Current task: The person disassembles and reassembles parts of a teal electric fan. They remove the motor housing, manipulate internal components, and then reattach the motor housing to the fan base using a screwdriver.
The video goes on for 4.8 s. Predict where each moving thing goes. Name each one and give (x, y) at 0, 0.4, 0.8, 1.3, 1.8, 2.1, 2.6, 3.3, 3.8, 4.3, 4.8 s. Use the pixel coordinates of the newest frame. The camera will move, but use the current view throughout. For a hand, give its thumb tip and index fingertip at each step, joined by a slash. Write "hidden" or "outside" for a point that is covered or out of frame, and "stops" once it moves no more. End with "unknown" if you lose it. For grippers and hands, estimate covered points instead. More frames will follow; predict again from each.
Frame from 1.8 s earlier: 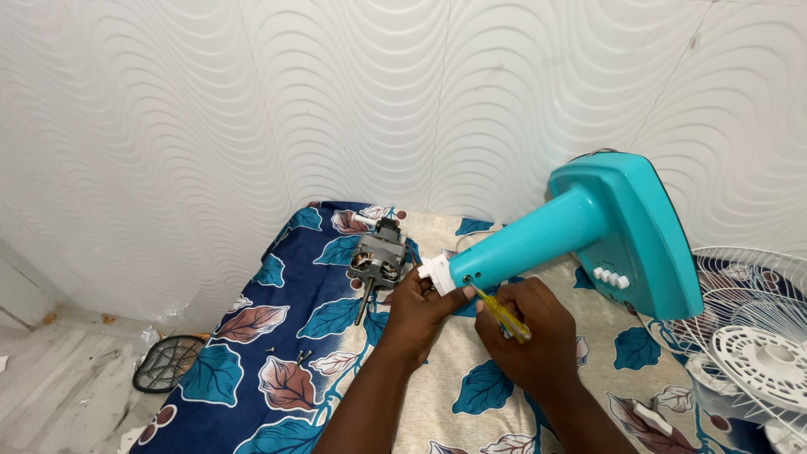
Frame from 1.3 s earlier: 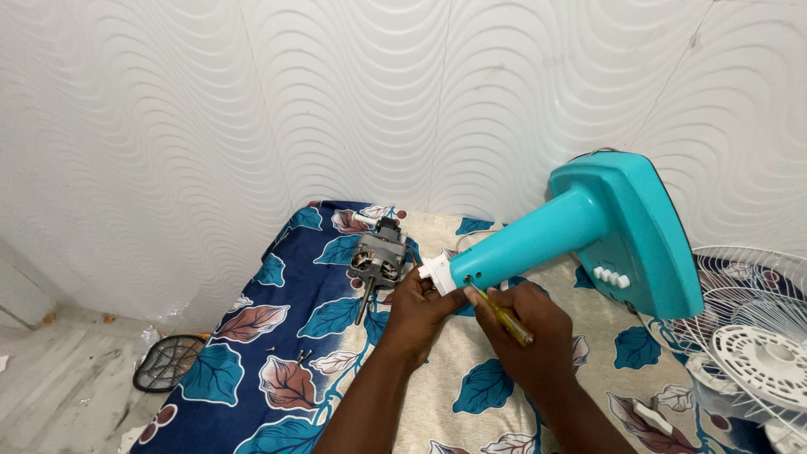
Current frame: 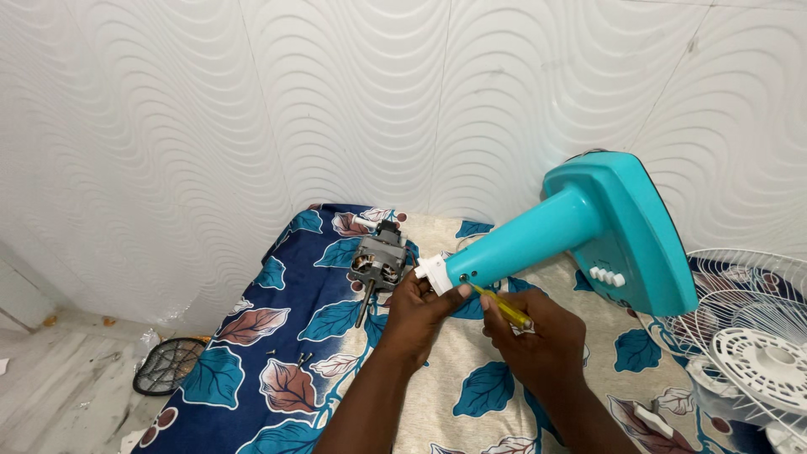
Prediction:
right hand: (486, 306)/(498, 305) (476, 310)/(487, 302) (484, 302)/(494, 301) (482, 304)/(488, 281) (485, 298)/(488, 275) (480, 300)/(480, 280) (478, 296)/(492, 289) (484, 299)/(489, 281) (479, 302)/(486, 287) (474, 300)/(488, 285) (471, 298)/(503, 321)

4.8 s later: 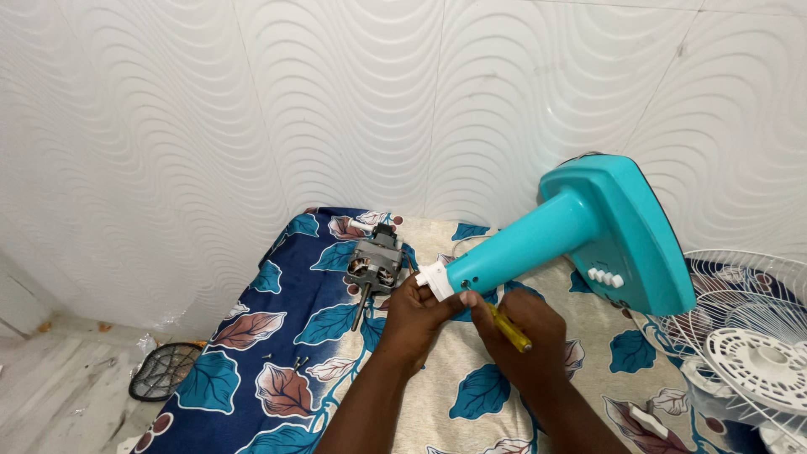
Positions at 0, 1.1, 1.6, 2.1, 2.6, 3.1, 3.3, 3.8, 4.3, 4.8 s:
yellow-handled screwdriver: (502, 323) (508, 306) (498, 309) (494, 313) (490, 306) (503, 297) (507, 308) (498, 311) (494, 313) (495, 304)
right hand: (469, 302)/(501, 326) (490, 306)/(495, 290) (481, 310)/(489, 291) (474, 315)/(471, 287) (464, 301)/(478, 289) (477, 298)/(486, 286) (482, 307)/(489, 292) (475, 308)/(482, 288) (470, 309)/(470, 288) (468, 297)/(476, 285)

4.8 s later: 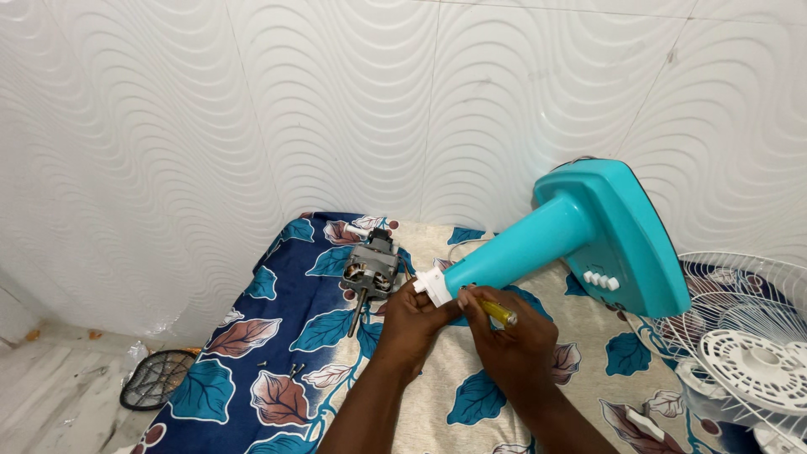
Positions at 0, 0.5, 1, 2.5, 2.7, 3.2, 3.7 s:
right hand: (465, 301)/(473, 290) (479, 308)/(480, 292) (471, 310)/(474, 293) (478, 309)/(485, 290) (477, 319)/(480, 296) (472, 314)/(478, 299) (465, 317)/(468, 294)

